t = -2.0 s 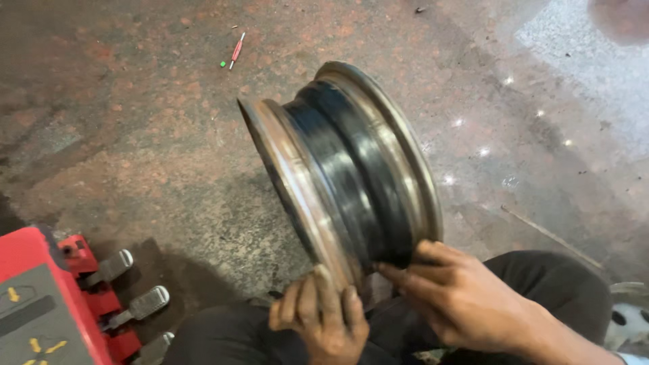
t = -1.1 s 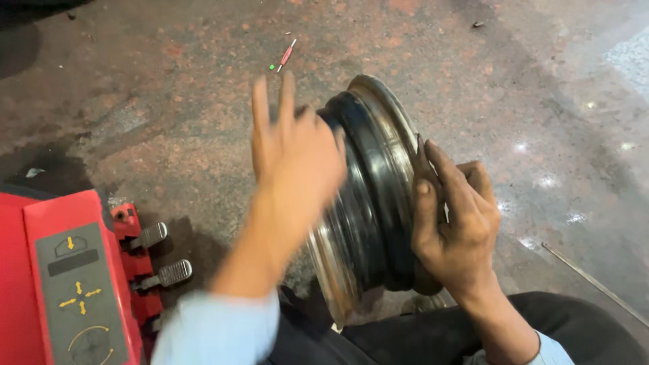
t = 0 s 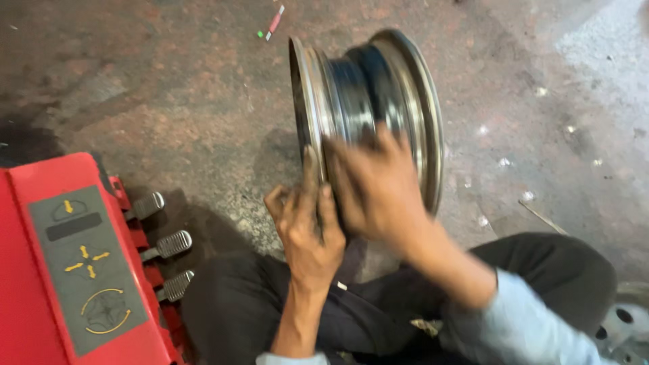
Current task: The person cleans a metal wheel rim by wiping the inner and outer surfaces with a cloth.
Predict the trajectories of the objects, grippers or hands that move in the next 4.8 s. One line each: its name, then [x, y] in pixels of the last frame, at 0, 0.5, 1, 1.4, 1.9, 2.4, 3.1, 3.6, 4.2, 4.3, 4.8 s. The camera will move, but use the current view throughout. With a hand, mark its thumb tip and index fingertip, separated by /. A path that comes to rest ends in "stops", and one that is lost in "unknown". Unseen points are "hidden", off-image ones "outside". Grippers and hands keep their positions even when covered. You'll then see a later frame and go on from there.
black and silver metal wheel rim: [365, 132] [360, 124] [361, 110] [362, 101] [363, 107] [362, 98] [360, 108] [356, 100] [354, 104] [352, 96] [356, 102]
small brown piece of abrasive cloth: hidden hidden hidden hidden hidden hidden [333, 159] [328, 142] [314, 62] [332, 114] [324, 94]
left hand: [326, 187]/[308, 150] [325, 160]/[315, 132] [327, 156]/[316, 126] [330, 157]/[320, 127] [320, 131]/[312, 100] [318, 119]/[310, 89] [310, 111]/[302, 82] [310, 108]/[304, 81] [318, 120]/[309, 94] [317, 119]/[308, 91] [322, 125]/[313, 98]
right hand: [341, 170]/[332, 139] [328, 106]/[323, 85] [338, 140]/[330, 112] [335, 95]/[330, 72] [337, 152]/[329, 119] [338, 140]/[329, 104] [342, 191]/[344, 158] [335, 153]/[328, 126] [328, 72]/[325, 60] [345, 131]/[335, 113] [342, 116]/[335, 103]

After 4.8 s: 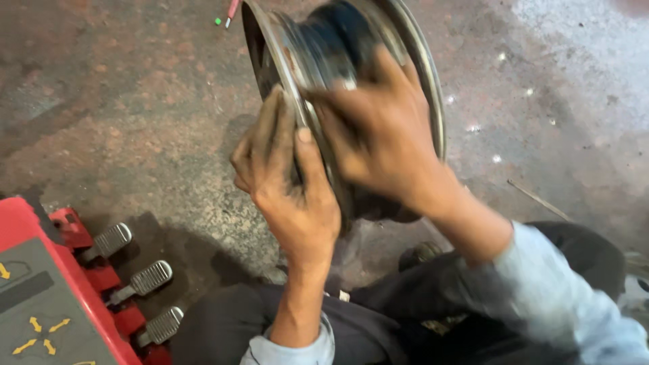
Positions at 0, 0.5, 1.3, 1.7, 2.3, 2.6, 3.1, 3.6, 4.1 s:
black and silver metal wheel rim: [347, 101] [342, 113] [336, 94] [336, 86] [338, 90] [336, 94] [343, 97] [339, 97] [337, 98]
small brown piece of abrasive cloth: [306, 94] [301, 107] [292, 128] [284, 117] [286, 124] [287, 135] [276, 44] [341, 124] [313, 121]
left hand: [308, 134]/[293, 100] [307, 139]/[291, 107] [321, 182]/[317, 175] [325, 186]/[320, 179] [335, 196]/[329, 194] [333, 200]/[326, 196] [341, 202]/[332, 199] [333, 189]/[324, 176] [335, 185]/[327, 174]
right hand: [331, 120]/[320, 104] [332, 149]/[317, 128] [310, 133]/[298, 115] [307, 132]/[286, 116] [302, 133]/[285, 121] [301, 141]/[292, 132] [311, 44]/[301, 28] [345, 135]/[342, 93] [328, 132]/[317, 111]

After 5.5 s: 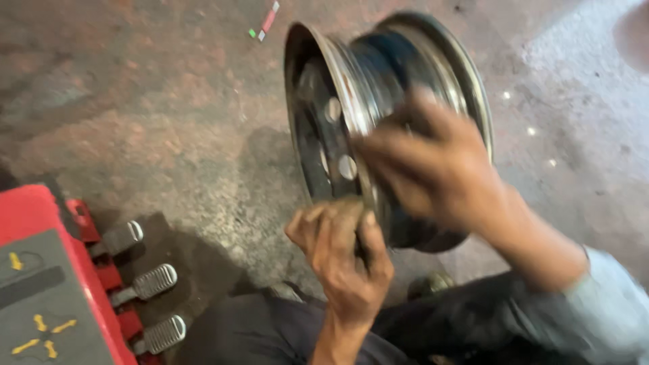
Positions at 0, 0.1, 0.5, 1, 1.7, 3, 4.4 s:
black and silver metal wheel rim: [385, 130] [385, 130] [390, 129] [385, 131] [385, 136] [380, 128] [381, 117]
small brown piece of abrasive cloth: [357, 143] [335, 106] [353, 151] [351, 130] [350, 148] [349, 183] [353, 132]
left hand: [372, 214]/[364, 205] [370, 218]/[364, 210] [377, 217]/[371, 211] [374, 225]/[368, 216] [369, 215]/[364, 210] [362, 205]/[358, 199] [368, 209]/[360, 200]
right hand: [357, 164]/[348, 144] [362, 143]/[352, 119] [357, 155]/[348, 136] [356, 133]/[345, 112] [366, 183]/[355, 159] [356, 195]/[344, 170] [362, 155]/[353, 140]

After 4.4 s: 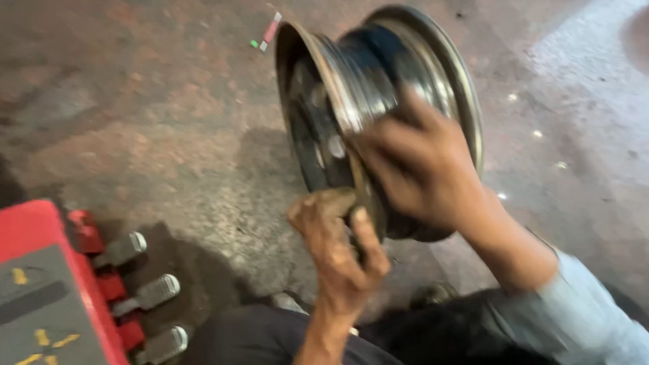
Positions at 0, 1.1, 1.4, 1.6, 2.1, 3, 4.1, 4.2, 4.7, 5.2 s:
black and silver metal wheel rim: [377, 122] [377, 129] [384, 125] [378, 137] [382, 134] [378, 131] [425, 153] [416, 156] [407, 161] [388, 161]
small brown piece of abrasive cloth: [350, 138] [351, 192] [352, 178] [349, 202] [347, 187] [342, 122] [525, 153] [515, 146] [471, 138] [359, 226]
left hand: [367, 212]/[359, 203] [357, 211]/[356, 201] [359, 213]/[358, 200] [356, 210]/[353, 193] [363, 210]/[356, 198] [371, 230]/[363, 220] [400, 138]/[335, 106] [360, 61]/[310, 103] [392, 295]/[371, 257] [335, 194]/[315, 147]
right hand: [359, 160]/[349, 146] [357, 197]/[347, 178] [358, 198]/[352, 183] [360, 202]/[351, 184] [362, 185]/[351, 164] [353, 151]/[352, 136] [535, 161]/[539, 131] [522, 154]/[530, 124] [475, 153]/[490, 131] [368, 228]/[369, 209]

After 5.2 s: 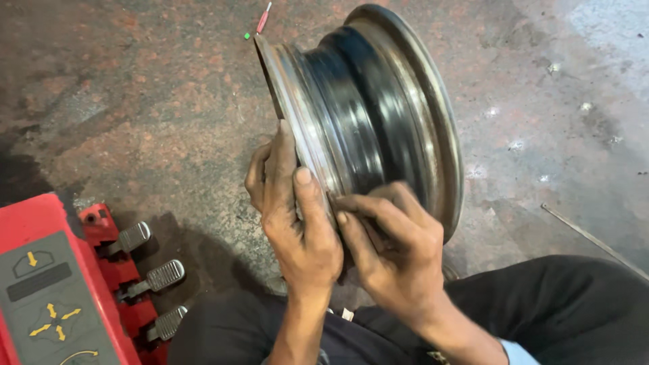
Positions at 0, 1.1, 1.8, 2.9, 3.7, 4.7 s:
black and silver metal wheel rim: [362, 137] [353, 112] [347, 113] [344, 107] [346, 104] [354, 95]
small brown piece of abrasive cloth: [333, 203] [333, 179] hidden hidden [304, 98] hidden
left hand: [306, 171]/[289, 126] [291, 107]/[277, 64] [296, 113]/[284, 73] [274, 70]/[264, 42] [286, 94]/[275, 65] [298, 86]/[287, 53]
right hand: [342, 205]/[342, 186] [338, 177]/[336, 162] [325, 131]/[336, 123] [332, 169]/[330, 158] [325, 121]/[326, 111] [331, 94]/[336, 70]

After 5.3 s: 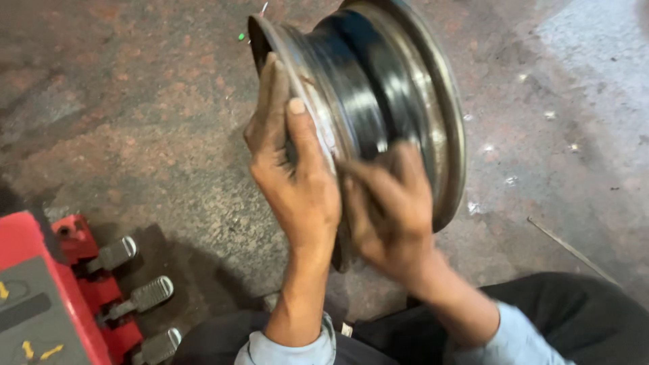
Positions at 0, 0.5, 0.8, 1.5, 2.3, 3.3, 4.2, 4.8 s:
black and silver metal wheel rim: [362, 122] [364, 128] [362, 133] [359, 120] [366, 135] [374, 115] [361, 113] [359, 114]
small brown piece of abrasive cloth: [340, 162] [329, 133] [329, 122] [328, 95] hidden hidden [349, 120] hidden
left hand: [299, 105]/[289, 72] [293, 97]/[284, 68] [291, 91]/[282, 62] [305, 104]/[289, 67] [323, 128]/[309, 88] [375, 219]/[353, 189] [333, 130]/[313, 87] [336, 146]/[315, 104]
right hand: [348, 165]/[340, 143] [352, 171]/[348, 153] [352, 174]/[348, 156] [346, 133]/[346, 118] [357, 165]/[356, 144] [470, 180]/[460, 163] [364, 147]/[361, 127] [356, 140]/[351, 129]

